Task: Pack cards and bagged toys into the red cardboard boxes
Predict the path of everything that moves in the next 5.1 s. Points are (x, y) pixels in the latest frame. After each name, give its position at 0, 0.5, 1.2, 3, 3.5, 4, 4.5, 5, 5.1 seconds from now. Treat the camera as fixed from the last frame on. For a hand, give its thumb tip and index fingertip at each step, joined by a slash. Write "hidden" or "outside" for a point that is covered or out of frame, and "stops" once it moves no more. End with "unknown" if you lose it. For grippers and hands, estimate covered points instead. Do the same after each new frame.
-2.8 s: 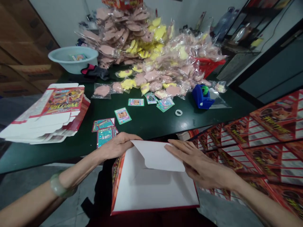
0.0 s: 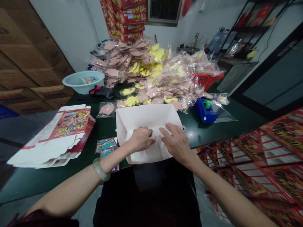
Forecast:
large red display box with white interior: (149, 132) (153, 132) (154, 135) hidden (221, 100) stops
small red printed carton: (69, 124) (69, 124) (69, 124) (69, 124) (69, 124) (69, 124) (68, 126) (122, 142) (131, 135)
blue tape dispenser: (205, 110) (205, 110) (205, 110) (205, 110) (195, 109) (196, 114) stops
left hand: (153, 141)/(150, 139) (152, 141)/(151, 142) (139, 165)/(150, 155) unknown
right hand: (164, 137)/(160, 132) (162, 145)/(168, 144) (166, 159)/(159, 153) unknown

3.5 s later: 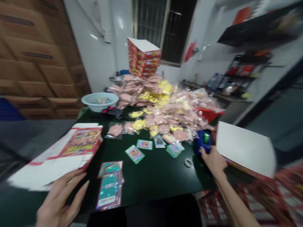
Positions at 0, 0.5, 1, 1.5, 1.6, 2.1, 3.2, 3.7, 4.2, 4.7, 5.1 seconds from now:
small red printed carton: (81, 143) (81, 143) (81, 144) (133, 172) (142, 165) (143, 158) (158, 156) (160, 159) (163, 177) (156, 157) (155, 159)
left hand: (84, 185)/(86, 172) (77, 160)/(67, 145) (75, 164)/(53, 147) (127, 169)/(132, 164) (134, 167)/(135, 160) (134, 162)/(122, 143) (144, 150)/(146, 146) (148, 156)/(158, 151) (155, 155)/(158, 156) (146, 157)/(152, 154) (146, 161)/(153, 156)
right hand: (205, 148)/(211, 150) (145, 137)/(144, 129) (73, 123)/(83, 124) (145, 151)/(148, 147) (157, 153)/(165, 143) (157, 156)/(163, 142) (173, 154)/(171, 143) (174, 156)/(171, 151) (173, 156)/(168, 153) (166, 157)/(161, 152) (168, 155)/(162, 153)

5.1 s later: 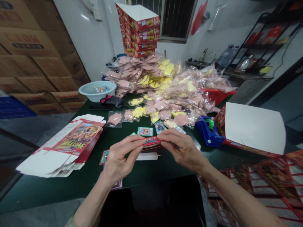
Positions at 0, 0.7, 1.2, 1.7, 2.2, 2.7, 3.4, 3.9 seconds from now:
blue tape dispenser: (208, 131) (208, 131) (208, 131) (207, 130) (200, 133) (197, 128) stops
left hand: (139, 149)/(147, 144) (142, 144)/(145, 136) (145, 141)/(147, 135) (149, 144)/(144, 138) (148, 141)/(143, 134) (148, 142)/(144, 134) (148, 143)/(142, 134) (147, 142)/(144, 136)
right hand: (163, 142)/(156, 140) (162, 145)/(164, 135) (161, 143)/(160, 133) (211, 135)/(217, 134) (204, 142)/(209, 138) (206, 126)/(206, 128) (211, 134)/(209, 134) (192, 146)/(191, 150)

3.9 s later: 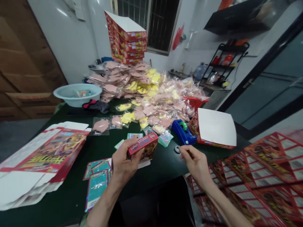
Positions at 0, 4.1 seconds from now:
small red printed carton: (144, 148) (76, 178)
bagged pink toy: (116, 120) (96, 109)
left hand: (141, 148)/(137, 143) (72, 188)/(71, 181)
right hand: (181, 149)/(180, 152) (107, 105)/(111, 102)

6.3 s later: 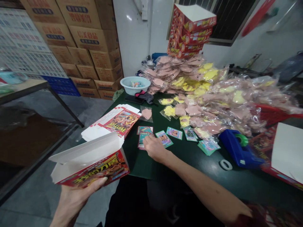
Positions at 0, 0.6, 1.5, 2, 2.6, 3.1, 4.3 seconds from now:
small red printed carton: (92, 165) (97, 161) (120, 153) (111, 154) (112, 151) (109, 153) (170, 164)
large teal card with red border: (144, 140) (161, 127) hidden hidden hidden hidden (195, 156)
small green-bordered picture card: (164, 139) (164, 139) (165, 145) (164, 141) (162, 139) (165, 138) (200, 152)
left hand: (105, 174)/(97, 165) (113, 171)/(103, 160) (130, 167)/(122, 154) (124, 167)/(117, 156) (122, 164)/(114, 154) (121, 167)/(114, 154) (166, 174)/(165, 160)
right hand: (146, 144)/(145, 145) (165, 130)/(158, 126) (168, 153)/(165, 147) (169, 144)/(169, 143) (164, 146)/(164, 144) (171, 138)/(173, 142) (215, 155)/(204, 144)

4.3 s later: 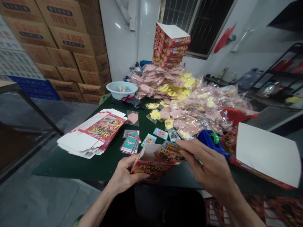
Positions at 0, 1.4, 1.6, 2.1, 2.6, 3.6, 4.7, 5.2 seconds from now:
small red printed carton: (152, 165) (155, 153) (155, 152) (153, 152) (155, 153) (152, 157) (153, 154) (153, 153)
left hand: (148, 175)/(148, 162) (151, 162)/(143, 143) (147, 157)/(138, 139) (142, 151)/(144, 145) (147, 141)/(142, 130) (146, 147)/(148, 149) (154, 157)/(153, 148) (154, 154)/(151, 145)
right hand: (184, 152)/(175, 142) (160, 155)/(169, 141) (159, 154)/(162, 148) (169, 150)/(170, 142) (172, 150)/(177, 139) (168, 159)/(162, 151) (166, 157)/(166, 151) (162, 156)/(167, 146)

